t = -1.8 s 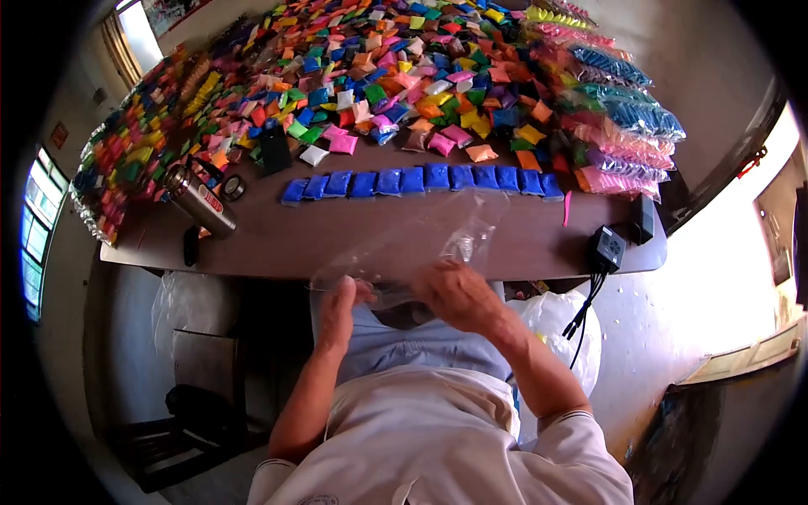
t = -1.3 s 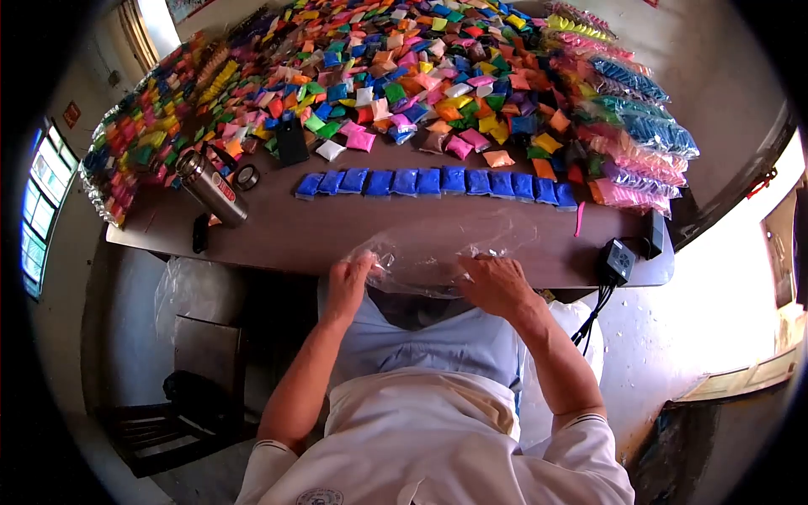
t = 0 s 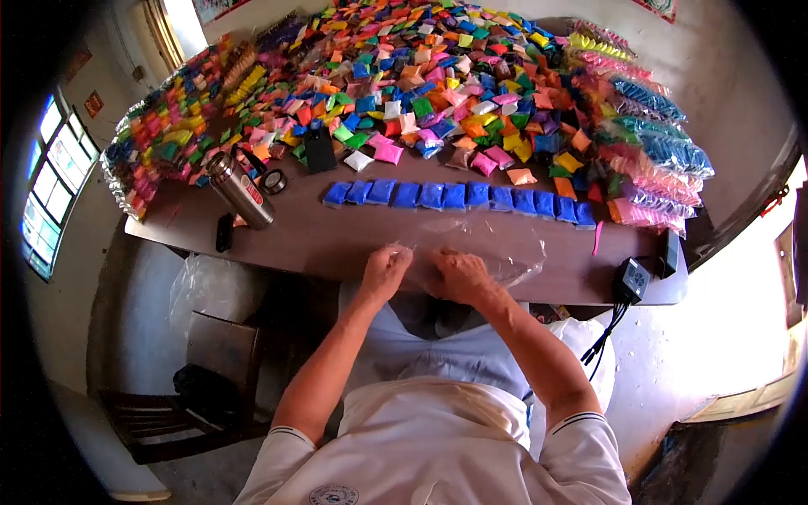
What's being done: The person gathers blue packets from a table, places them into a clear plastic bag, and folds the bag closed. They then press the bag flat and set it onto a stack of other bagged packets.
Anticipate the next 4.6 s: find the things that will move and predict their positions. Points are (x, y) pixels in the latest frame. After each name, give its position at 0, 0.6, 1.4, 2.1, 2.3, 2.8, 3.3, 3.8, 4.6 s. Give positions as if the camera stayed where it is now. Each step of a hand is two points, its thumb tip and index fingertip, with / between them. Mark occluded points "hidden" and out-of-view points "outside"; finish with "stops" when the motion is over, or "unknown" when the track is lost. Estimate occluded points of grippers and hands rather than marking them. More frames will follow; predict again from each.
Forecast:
blue packet: (585, 216) (585, 216) (585, 216) (585, 216) (585, 216) (585, 216) (583, 213) (581, 211) (568, 207)
left hand: (409, 252)/(407, 260) (403, 249)/(402, 252) (400, 258)/(397, 251) (401, 251)/(399, 252) (401, 249)/(399, 250) (395, 247)/(398, 254) (393, 252)/(398, 261) stops
right hand: (428, 278)/(426, 253) (425, 274)/(416, 255) (443, 267)/(447, 253) (431, 271)/(426, 264) (423, 272)/(420, 266) (417, 280)/(407, 265) (578, 217)/(575, 216) (589, 222)/(583, 202) (570, 222)/(569, 196)

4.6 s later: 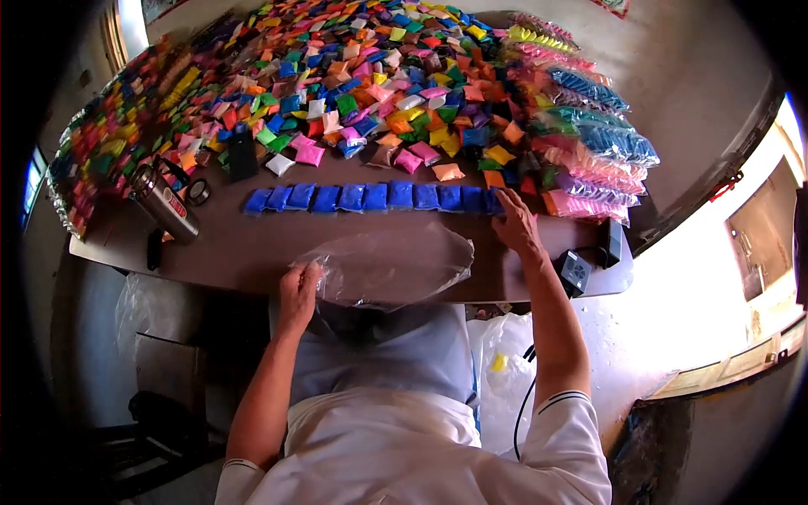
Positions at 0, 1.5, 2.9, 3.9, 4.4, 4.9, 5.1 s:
clear plastic bag: (385, 266) (372, 265) (383, 260) (378, 258) stops
blue packet: (499, 202) (335, 272) stops
blue packet: (491, 202) (322, 273) (334, 274) (335, 273) (333, 274) (335, 272) hidden
blue packet: (472, 199) (472, 199) (472, 199) (445, 195) (493, 181) (380, 259) (363, 262)
blue packet: (449, 198) (449, 198) (449, 198) (449, 198) (479, 182) (361, 267) (349, 267)
left hand: (314, 264)/(320, 271) (313, 263)/(317, 268) (332, 262)/(323, 277) stops
right hand: (501, 217)/(499, 190) (335, 281)/(337, 259) (477, 193)/(475, 187) (452, 212)/(453, 178) (494, 187)/(488, 183) (378, 271)/(387, 258) (361, 272)/(373, 258)

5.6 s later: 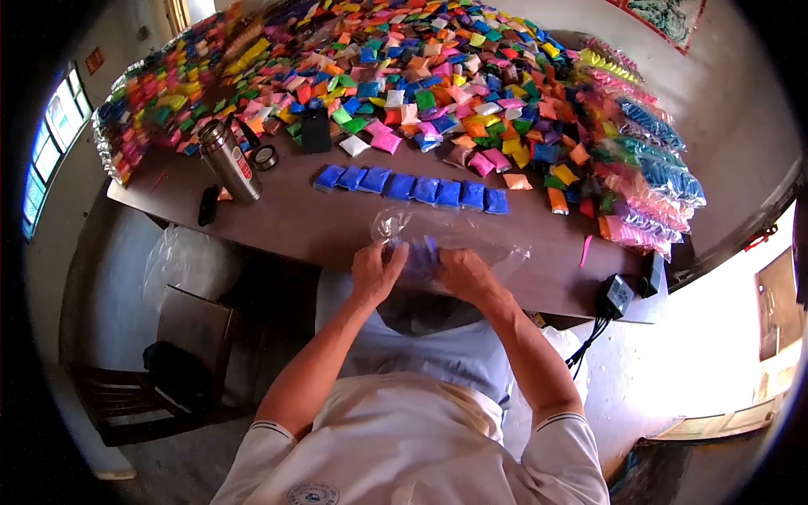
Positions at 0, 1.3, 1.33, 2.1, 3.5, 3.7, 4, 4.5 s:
clear plastic bag: (446, 246) (436, 239) (436, 237) (437, 229) (431, 232) (432, 234) (434, 228) (438, 231)
blue packet: (432, 254) (421, 246) (421, 244) stops
blue packet: (420, 258) (409, 233) (410, 232) (409, 233) (407, 236) (406, 235) (405, 229) (402, 223)
blue packet: (496, 201) (481, 162) (477, 163) (543, 164) (427, 204) (431, 206) (429, 202) (425, 203)
blue packet: (472, 196) (472, 196) (472, 196) (550, 189) (429, 239) stops
left hand: (406, 247)/(393, 248) (389, 231)/(386, 223) (389, 229)/(387, 221) (393, 223)/(390, 217) (391, 229)/(384, 226) stops
right hand: (430, 268)/(440, 264) (492, 187)/(493, 166) (487, 191)/(488, 168) (558, 185)/(561, 167) (448, 253)/(449, 229) (470, 215)/(470, 210) (468, 159)/(469, 155) (455, 199)/(451, 175)

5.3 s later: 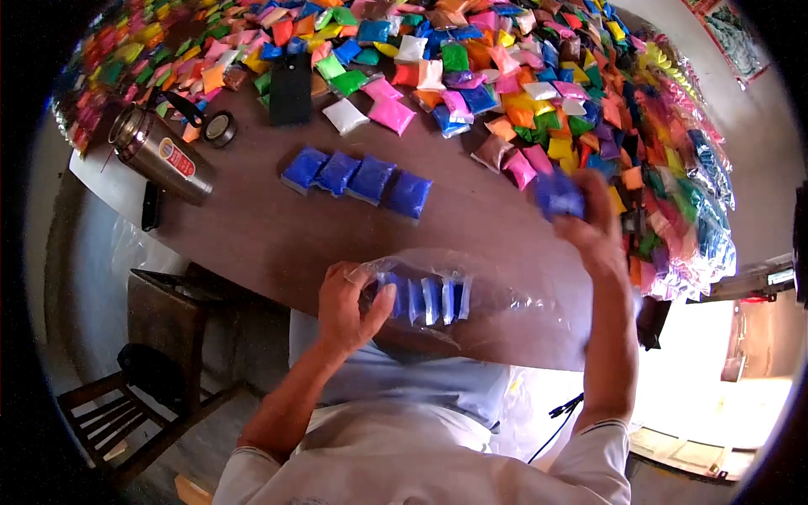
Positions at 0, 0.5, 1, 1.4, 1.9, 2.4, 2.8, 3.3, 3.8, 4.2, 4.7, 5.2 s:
blue packet: (567, 196) (508, 316) (486, 300) (485, 300) (483, 302) (482, 301) (479, 301) (485, 300) stops
blue packet: (550, 196) (491, 316) (475, 300) stops
blue packet: (408, 196) (408, 196) (408, 196) (408, 196) (405, 194) (397, 174) (381, 175) (571, 359) (522, 314) (514, 304) (505, 295) (511, 299)
blue packet: (370, 179) (370, 179) (370, 179) (370, 179) (370, 179) (370, 179) (365, 178) (541, 371) (512, 309) (502, 297) stops
right hand: (557, 208)/(568, 180) (486, 339)/(504, 317) (494, 303)/(499, 295) (511, 326)/(510, 306) (409, 208)/(420, 179) (393, 193)/(396, 157) (378, 193)/(377, 157) (551, 400)/(563, 315) (513, 327)/(539, 304) (514, 320)/(525, 301) (513, 312)/(517, 302) (513, 243)/(513, 230)

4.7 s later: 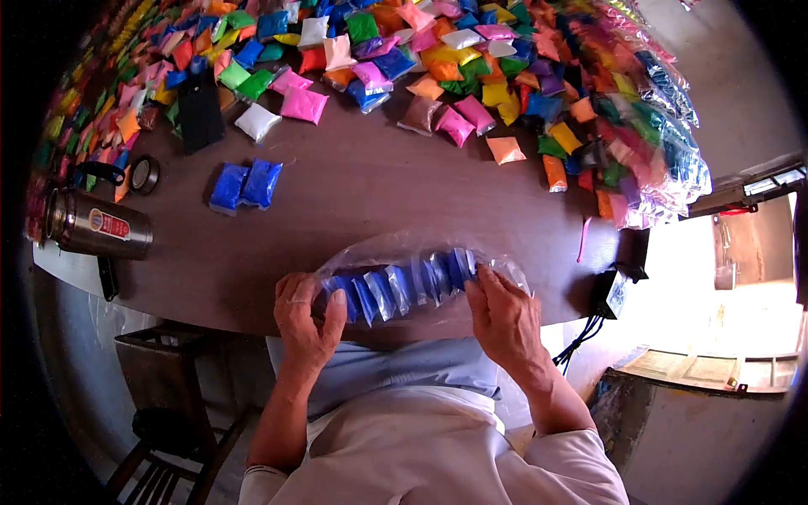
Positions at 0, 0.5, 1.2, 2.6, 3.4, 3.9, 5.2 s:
clear plastic bag: (414, 280) (398, 285) (377, 295) (410, 281) stops
blue packet: (261, 183) (261, 183) (257, 189) (514, 339) (496, 273) (494, 269) (501, 265)
blue packet: (229, 188) (229, 188) (229, 188) (489, 338) (482, 272) (480, 276) (487, 265)
left hand: (339, 292)/(325, 280) (338, 295)/(324, 290) (339, 299)/(323, 298) (338, 297)/(326, 286) stops
right hand: (476, 285)/(479, 272) (440, 226)/(438, 208) (265, 211)/(256, 173) (504, 367)/(504, 317) (494, 285)/(507, 262) (502, 275)/(508, 257) (499, 278)/(507, 247)

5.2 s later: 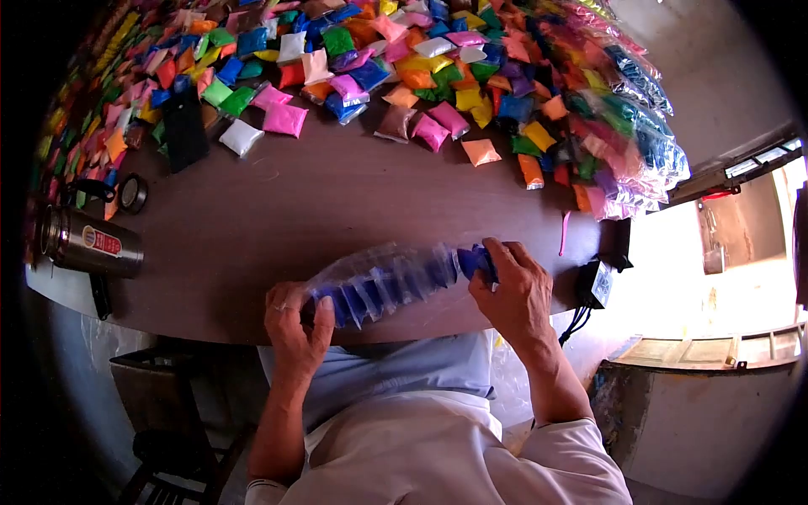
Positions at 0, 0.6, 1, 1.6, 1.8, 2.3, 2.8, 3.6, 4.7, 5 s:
left hand: (326, 299)/(314, 292) (326, 299)/(313, 287) (324, 297)/(313, 285) (327, 298)/(316, 274) (328, 297)/(315, 286) (328, 298)/(316, 289) (328, 297)/(317, 289) (327, 299)/(313, 288) (326, 297)/(314, 286) (322, 290)/(313, 276)
right hand: (481, 274)/(486, 243) (503, 264)/(505, 250) (498, 264)/(497, 250) (466, 302)/(479, 280) (479, 279)/(487, 257) (491, 279)/(493, 258) (487, 269)/(484, 261) (478, 260)/(481, 248) (506, 301)/(512, 289) (494, 290)/(490, 277)

